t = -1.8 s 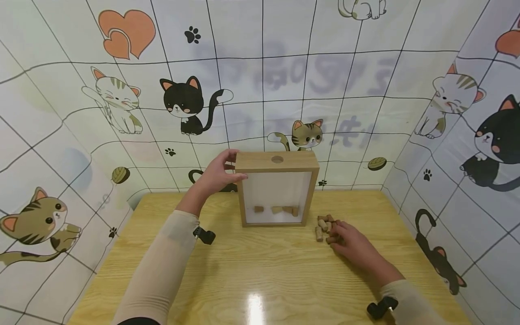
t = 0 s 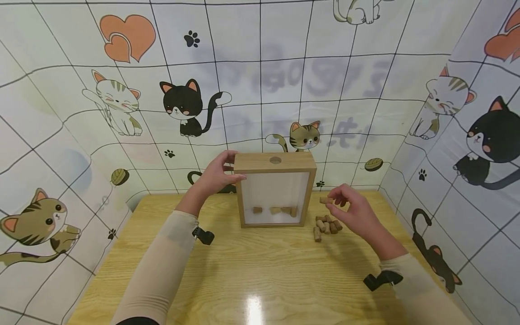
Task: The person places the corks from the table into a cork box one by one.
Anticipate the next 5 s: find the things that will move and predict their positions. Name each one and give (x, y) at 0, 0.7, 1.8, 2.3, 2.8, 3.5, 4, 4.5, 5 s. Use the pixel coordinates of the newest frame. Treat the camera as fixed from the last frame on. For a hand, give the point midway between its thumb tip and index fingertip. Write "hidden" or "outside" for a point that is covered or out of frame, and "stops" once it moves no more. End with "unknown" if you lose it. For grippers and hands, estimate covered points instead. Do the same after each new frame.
brown cork: (326, 200) (319, 177) (287, 154) (279, 155) (277, 158) (257, 218) stops
right hand: (332, 203) (325, 179) (293, 154) (282, 153) (280, 156) (292, 155) (329, 174) (331, 201) (323, 221)

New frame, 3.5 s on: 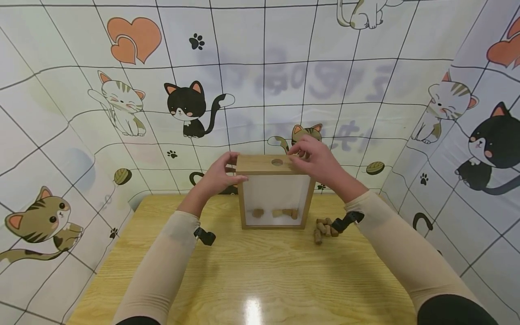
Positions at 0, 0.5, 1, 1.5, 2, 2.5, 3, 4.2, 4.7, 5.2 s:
pale tan cork: (321, 227) (321, 227) (321, 227) (321, 227) (320, 231) (319, 234) (320, 235) (326, 208) (331, 193) (328, 175)
right hand: (294, 157) (330, 177) (332, 204) (324, 223) (320, 232) (320, 235) (319, 239) (331, 208) (336, 194) (333, 177)

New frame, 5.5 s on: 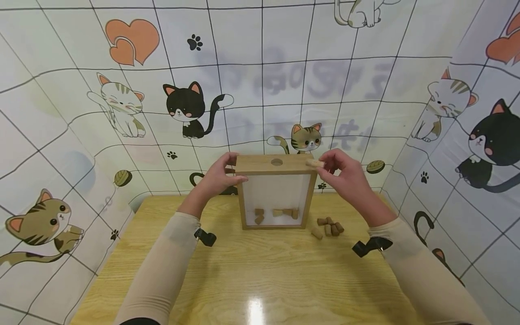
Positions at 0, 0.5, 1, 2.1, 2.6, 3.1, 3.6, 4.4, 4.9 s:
pale tan cork: (314, 163) (293, 157) (281, 157) (278, 161) (262, 221) stops
right hand: (322, 166) (300, 156) (287, 153) (281, 156) (293, 156) (327, 167) (338, 198) (343, 221) (342, 225)

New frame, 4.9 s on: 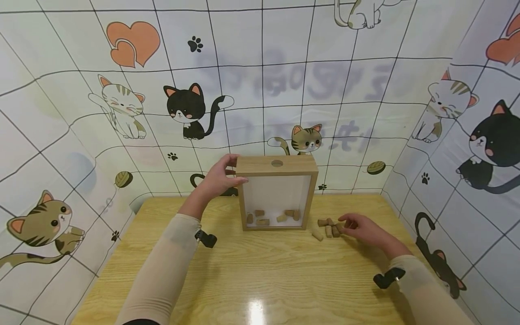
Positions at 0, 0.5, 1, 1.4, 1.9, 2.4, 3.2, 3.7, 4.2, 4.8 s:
brown cork: (340, 227) (341, 228) (341, 228) (342, 226) (339, 211) (338, 194) (332, 171) (317, 158) (296, 156) (282, 159)
right hand: (343, 226) (341, 226) (342, 228) (345, 224) (341, 210) (340, 193) (336, 170) (323, 159) (304, 155) (290, 157)

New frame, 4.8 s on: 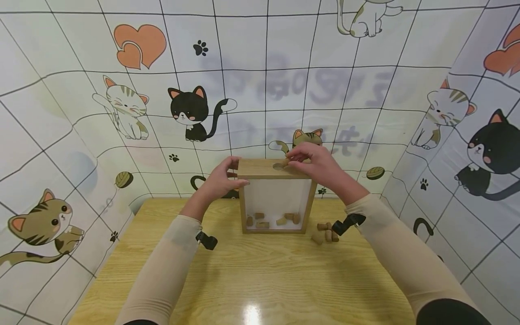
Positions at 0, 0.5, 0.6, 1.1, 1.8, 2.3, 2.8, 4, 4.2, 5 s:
brown cork: (285, 162) (279, 165) (279, 165) (253, 213) stops
right hand: (291, 161) (284, 162) (283, 163) (285, 162) (328, 177) (336, 202) (339, 226) (337, 236) (337, 236) (340, 227)

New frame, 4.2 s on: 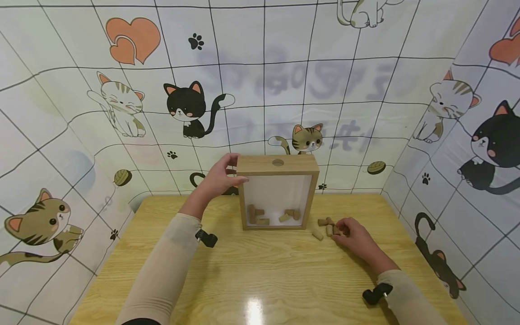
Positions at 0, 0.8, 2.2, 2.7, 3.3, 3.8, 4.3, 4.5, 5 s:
dark brown cork: (336, 231) (338, 225) (338, 184) (329, 168) (304, 159) (288, 156) (280, 160) (279, 161) (277, 189)
right hand: (338, 232) (340, 222) (341, 185) (332, 170) (310, 159) (293, 155) (283, 157) stops

